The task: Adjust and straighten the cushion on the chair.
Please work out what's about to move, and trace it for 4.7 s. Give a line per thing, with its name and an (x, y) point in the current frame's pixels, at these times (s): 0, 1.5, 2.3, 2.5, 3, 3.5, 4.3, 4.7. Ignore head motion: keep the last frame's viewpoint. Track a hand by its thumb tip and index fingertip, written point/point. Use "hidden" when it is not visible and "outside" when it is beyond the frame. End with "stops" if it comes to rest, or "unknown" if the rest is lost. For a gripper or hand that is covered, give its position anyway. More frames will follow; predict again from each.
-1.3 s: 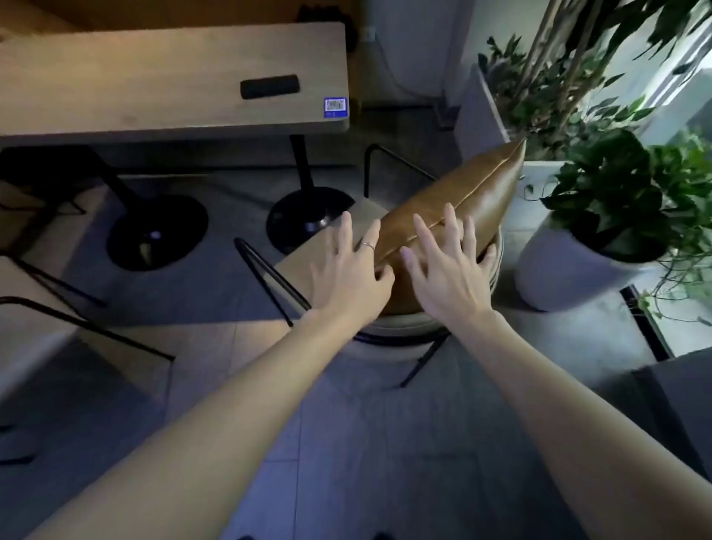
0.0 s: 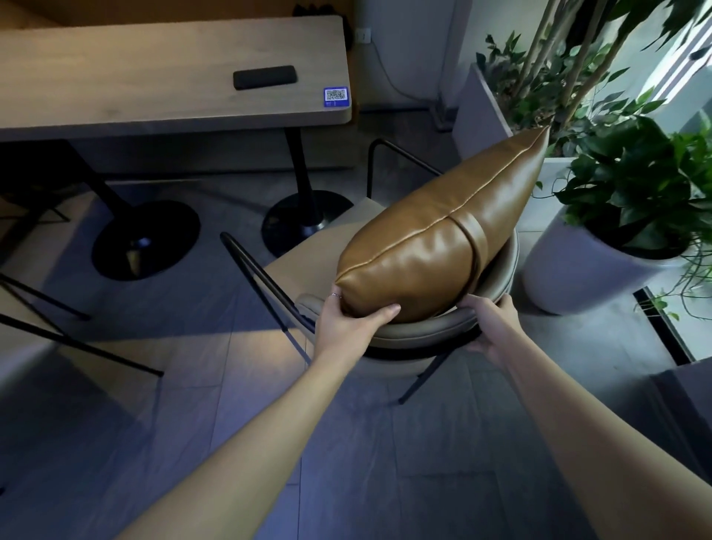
grey padded chair with black metal frame: (406, 334) (199, 289) (199, 274) (193, 268) (216, 276) (249, 275) (239, 272) (240, 270)
brown leather cushion: (439, 236) (225, 216) (213, 206) (204, 201) (223, 205) (182, 180) (181, 171) (186, 169)
left hand: (397, 305)/(363, 286) (131, 246)/(133, 214) (139, 203)/(116, 202) (123, 193)/(109, 194) (170, 177)/(124, 119) (309, 194)/(300, 130) (293, 178)/(289, 154) (298, 175)/(296, 150)
right hand: (457, 305)/(474, 296) (218, 281)/(285, 293) (250, 260)/(317, 259) (241, 255)/(308, 257) (262, 250)/(316, 254) (296, 239)/(331, 242) (281, 239)/(318, 239) (285, 235)/(324, 236)

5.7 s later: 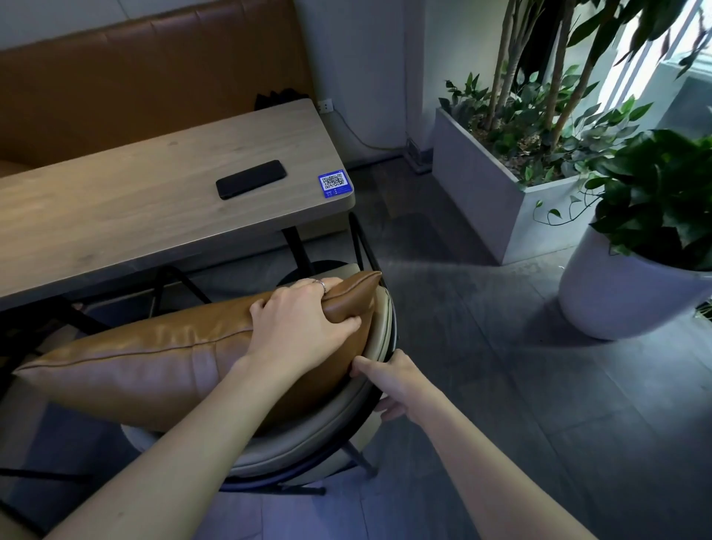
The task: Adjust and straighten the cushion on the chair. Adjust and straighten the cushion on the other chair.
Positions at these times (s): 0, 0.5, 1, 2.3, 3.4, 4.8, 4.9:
grey padded chair with black metal frame: (295, 442) (296, 442) (292, 447) (275, 398) stops
brown leather cushion: (204, 356) (200, 359) (198, 362) (208, 373) stops

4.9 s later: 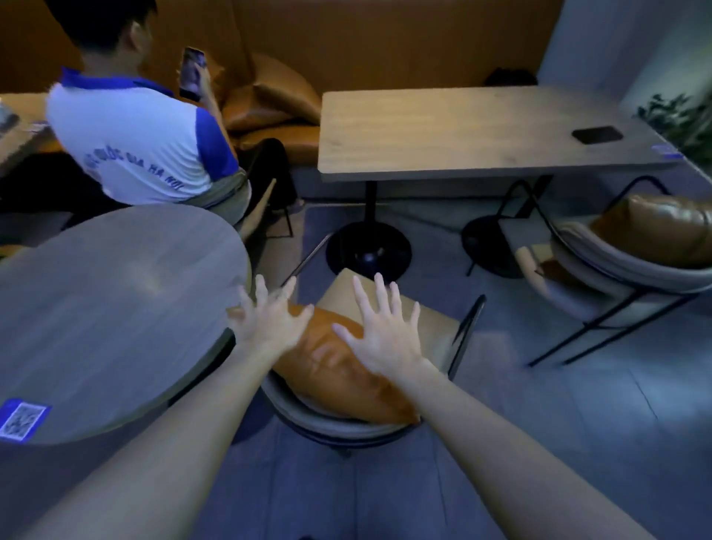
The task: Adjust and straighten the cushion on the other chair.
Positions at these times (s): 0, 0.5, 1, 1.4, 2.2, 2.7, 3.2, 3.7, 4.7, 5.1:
grey padded chair with black metal frame: (350, 425) (350, 425) (350, 425) (315, 403) (342, 386) (364, 363) (367, 328) (378, 308) (400, 300) (403, 299)
brown leather cushion: (332, 367) (333, 350) (335, 347) (343, 341) (374, 337) (388, 315) (386, 284) (397, 266) (417, 257) (421, 255)
left hand: (312, 302)/(291, 274) (310, 357)/(299, 325) (273, 350)/(255, 348) (283, 340)/(262, 340) (303, 315)/(292, 332) (329, 294)/(304, 313) (333, 265)/(313, 285) (346, 240)/(330, 267) (368, 239)/(357, 265) (370, 234)/(355, 263)
right hand: (333, 322)/(357, 274) (343, 406)/(372, 357) (353, 406)/(377, 379) (340, 428)/(397, 457) (357, 389)/(407, 401) (385, 358)/(431, 361) (391, 317)/(428, 316) (404, 292)/(429, 290) (426, 280)/(447, 281) (428, 279)/(464, 275)

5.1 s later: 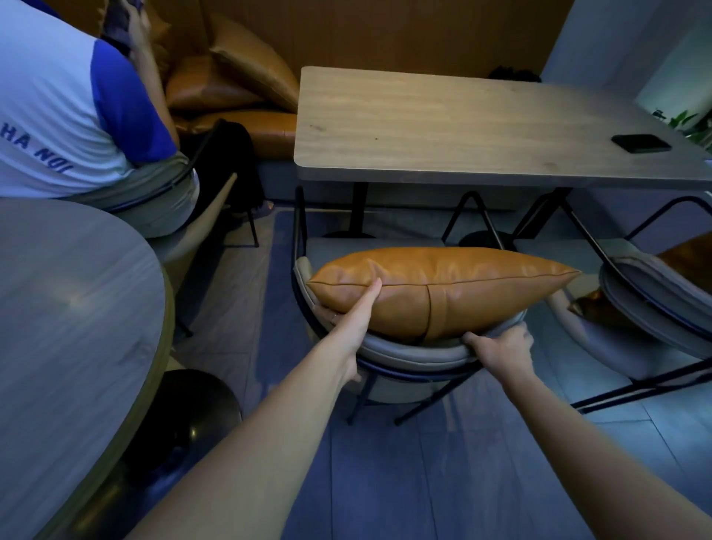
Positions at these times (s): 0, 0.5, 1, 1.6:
grey padded chair with black metal frame: (412, 354) (397, 351) stops
left hand: (384, 272)/(349, 308) (379, 280)/(318, 290) (373, 285)/(309, 294) (372, 286)/(304, 299)
right hand: (461, 336)/(510, 330) (388, 362)/(413, 344) (384, 364)/(409, 353) (405, 373)/(408, 362)

